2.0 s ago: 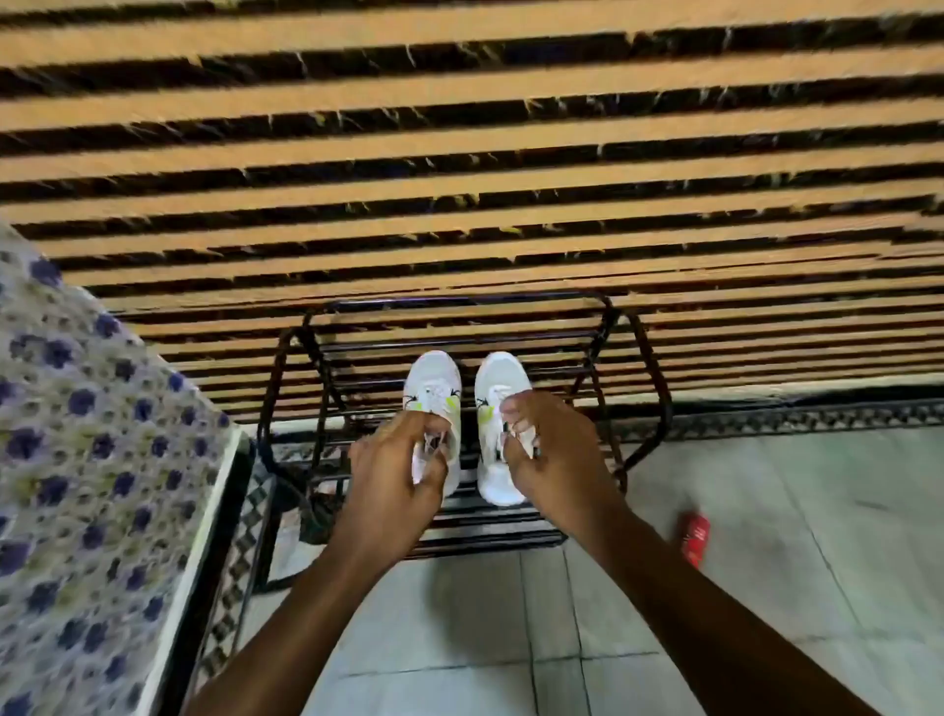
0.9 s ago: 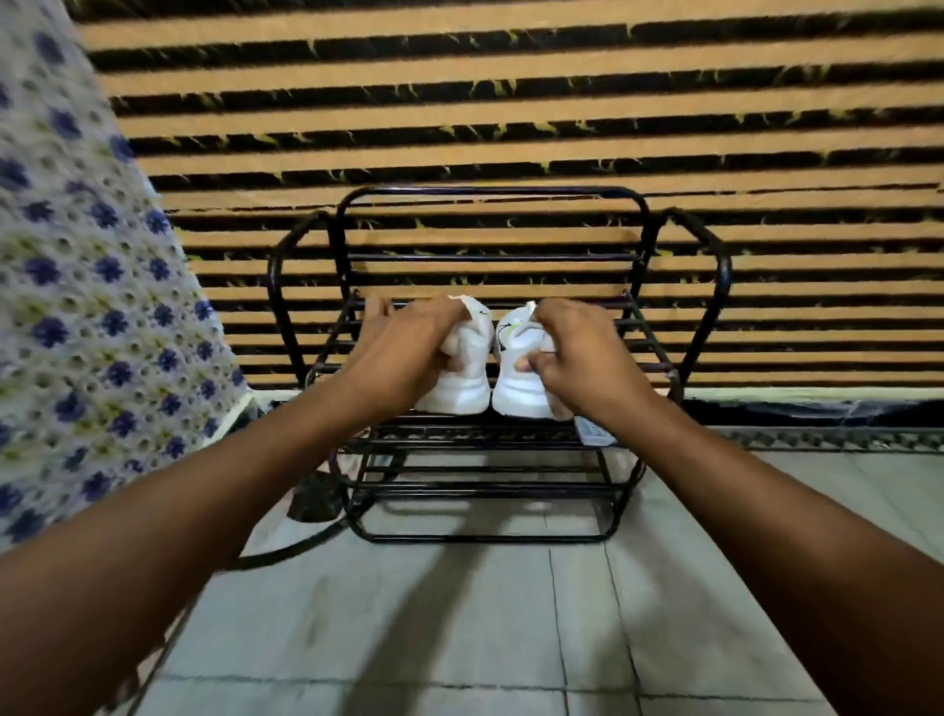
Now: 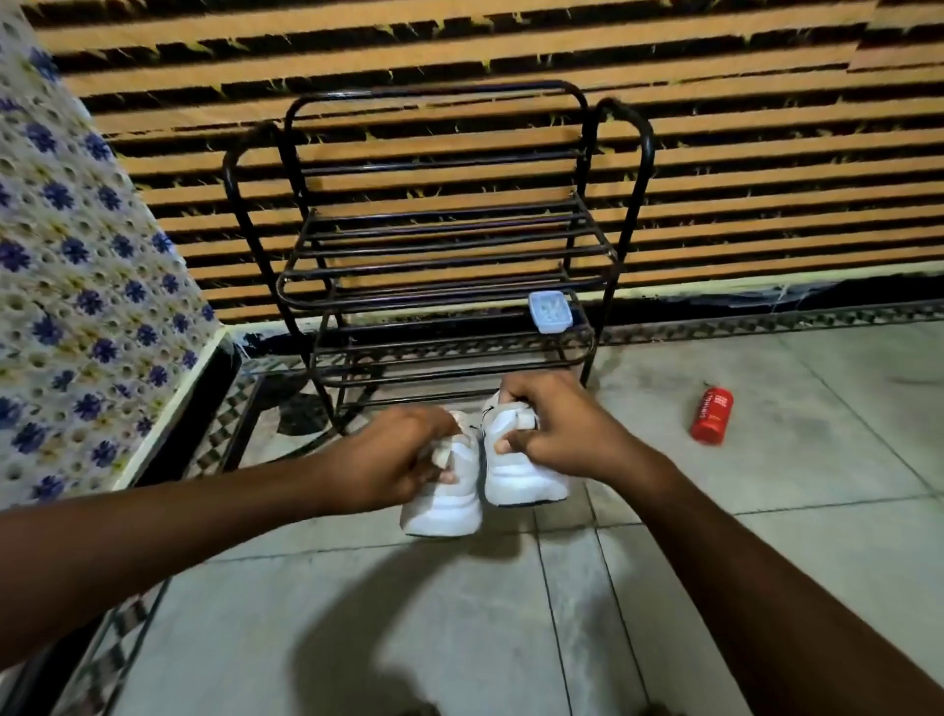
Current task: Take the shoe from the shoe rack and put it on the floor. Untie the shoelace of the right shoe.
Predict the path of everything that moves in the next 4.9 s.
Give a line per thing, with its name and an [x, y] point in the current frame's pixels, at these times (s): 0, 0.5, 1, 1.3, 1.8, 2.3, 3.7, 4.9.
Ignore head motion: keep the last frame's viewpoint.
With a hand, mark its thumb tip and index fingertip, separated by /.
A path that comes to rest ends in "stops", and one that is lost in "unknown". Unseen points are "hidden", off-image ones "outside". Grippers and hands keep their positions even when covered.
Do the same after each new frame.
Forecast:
white sneaker with neon green accent: [445, 475] [467, 509] [466, 491] stops
white sneaker with neon green accent: [519, 450] [523, 491] stops
left hand: [447, 470]/[447, 457] [464, 562]/[479, 534] [498, 494]/[500, 491] [530, 490]/[526, 474] [525, 481]/[523, 481] [518, 469]/[521, 460] [534, 468]/[530, 468] [491, 430]/[499, 422]
right hand: [497, 444]/[513, 422] [530, 544]/[528, 522] [557, 516]/[558, 492] [546, 502]/[545, 479] [545, 495]/[547, 493] stops

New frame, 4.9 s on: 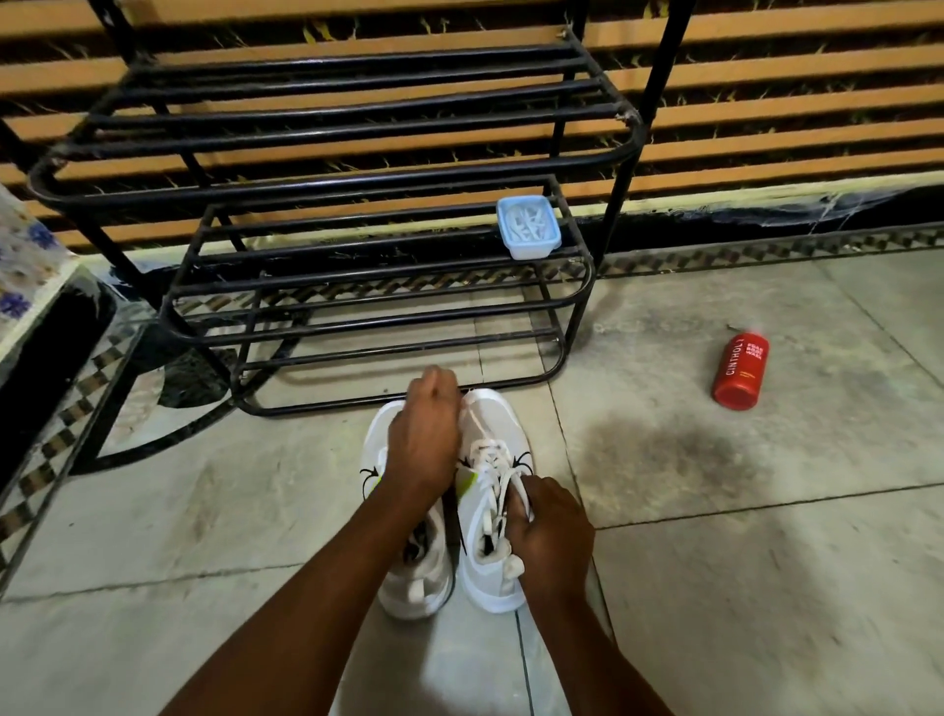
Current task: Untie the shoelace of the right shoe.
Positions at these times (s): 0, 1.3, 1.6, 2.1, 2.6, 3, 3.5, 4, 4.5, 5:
left hand: [440, 406]/[453, 393] [454, 426]/[449, 424] [498, 515]/[481, 439] [493, 521]/[475, 449] [493, 527]/[479, 446] [489, 526]/[480, 445] stops
right hand: [518, 496]/[515, 491] [529, 484]/[525, 485] [508, 503]/[501, 466] [512, 483]/[506, 458] [511, 491]/[510, 481] [513, 440]/[513, 455] [496, 479]/[509, 472] [515, 461]/[510, 469] [517, 460]/[530, 444] [546, 418]/[529, 409]

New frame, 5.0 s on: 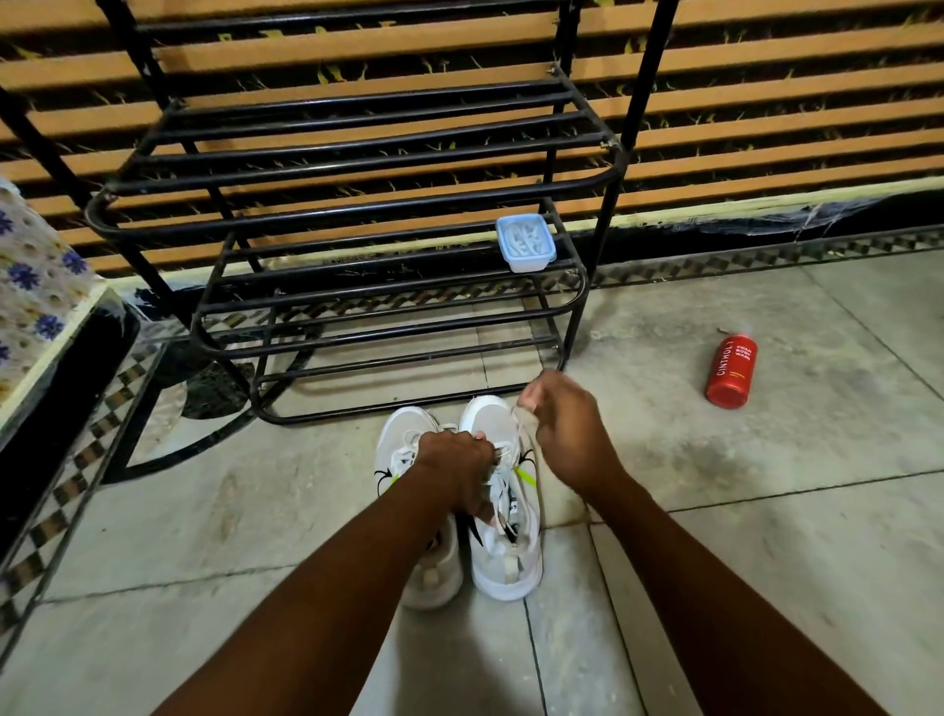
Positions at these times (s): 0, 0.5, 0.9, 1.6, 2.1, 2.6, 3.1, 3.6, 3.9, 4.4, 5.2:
left hand: [493, 519]/[482, 451] [495, 523]/[482, 457] [496, 520]/[481, 456] [506, 527]/[484, 458] [509, 526]/[486, 459] [502, 534]/[488, 455] [490, 493]/[484, 454] [498, 479]/[500, 474] [509, 471]/[500, 466] [503, 447]/[492, 445] [460, 439]/[483, 435]
right hand: [547, 417]/[530, 409] [531, 477]/[529, 476] [531, 451]/[525, 453] [518, 478]/[516, 467] [522, 477]/[543, 479] [528, 478]/[555, 475] [540, 471]/[553, 450] [521, 493]/[517, 477] [529, 489]/[523, 475] [531, 492]/[528, 475] [525, 500]/[521, 478]

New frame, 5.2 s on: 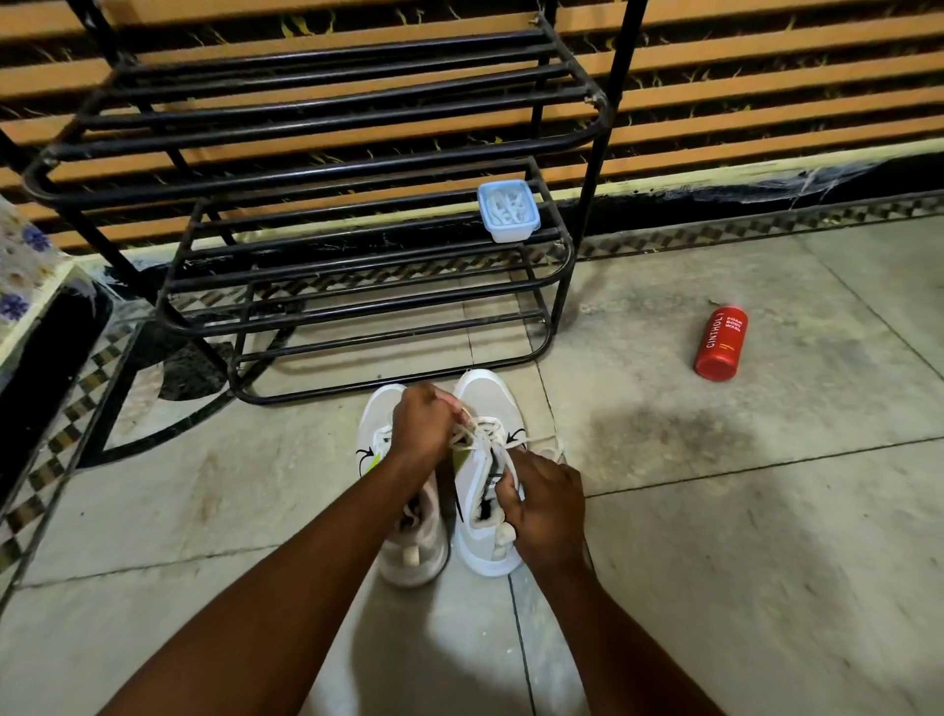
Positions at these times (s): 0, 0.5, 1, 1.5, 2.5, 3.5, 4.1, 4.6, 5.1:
left hand: [443, 416]/[466, 412] [455, 373]/[459, 394] [449, 389]/[455, 384] [468, 434]/[479, 434] [419, 396]/[435, 395] [429, 433]/[443, 424] [471, 476]/[477, 407] [469, 475]/[474, 397] [470, 480]/[473, 406]
right hand: [509, 477]/[505, 455] [508, 474]/[505, 455] [509, 471]/[504, 456] [506, 474]/[502, 453] [507, 474]/[505, 455] [507, 474]/[503, 452] [482, 472]/[487, 443] [507, 429]/[499, 414] [508, 431]/[497, 436]

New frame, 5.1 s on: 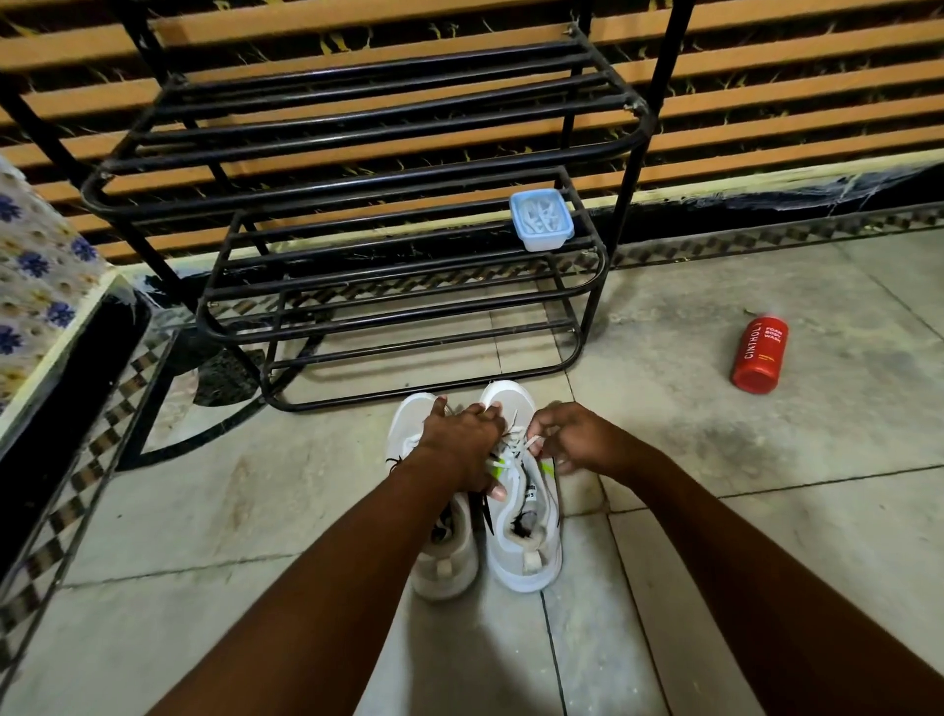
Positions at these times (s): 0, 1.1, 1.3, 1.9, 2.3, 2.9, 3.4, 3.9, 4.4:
left hand: [500, 492]/[502, 416] [503, 495]/[504, 416] [501, 495]/[500, 413] [503, 498]/[499, 412] [503, 496]/[498, 406] [500, 463]/[498, 404] [500, 494]/[500, 410] stops
right hand: [541, 442]/[530, 447] [534, 433]/[536, 446] [549, 388]/[548, 404] [542, 417]/[544, 427] [556, 436]/[552, 421] [573, 342]/[588, 364] [539, 444]/[544, 429] [560, 438]/[568, 419] [563, 440]/[581, 443]

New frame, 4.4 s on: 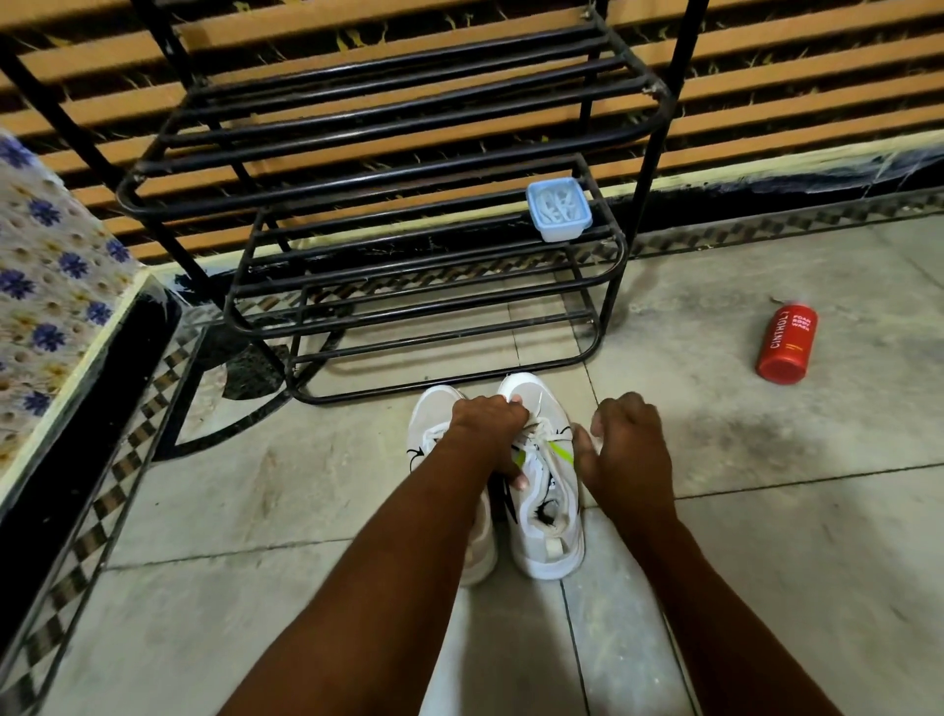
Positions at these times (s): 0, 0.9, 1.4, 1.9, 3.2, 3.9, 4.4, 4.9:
left hand: [523, 488]/[519, 401] [531, 444]/[532, 438] [527, 417]/[516, 414] [523, 424]/[535, 423] [523, 432]/[518, 424] [516, 435]/[528, 424] [457, 364]/[465, 354] [505, 412]/[513, 411]
right hand: [582, 431]/[600, 435] [563, 475]/[556, 446] stops

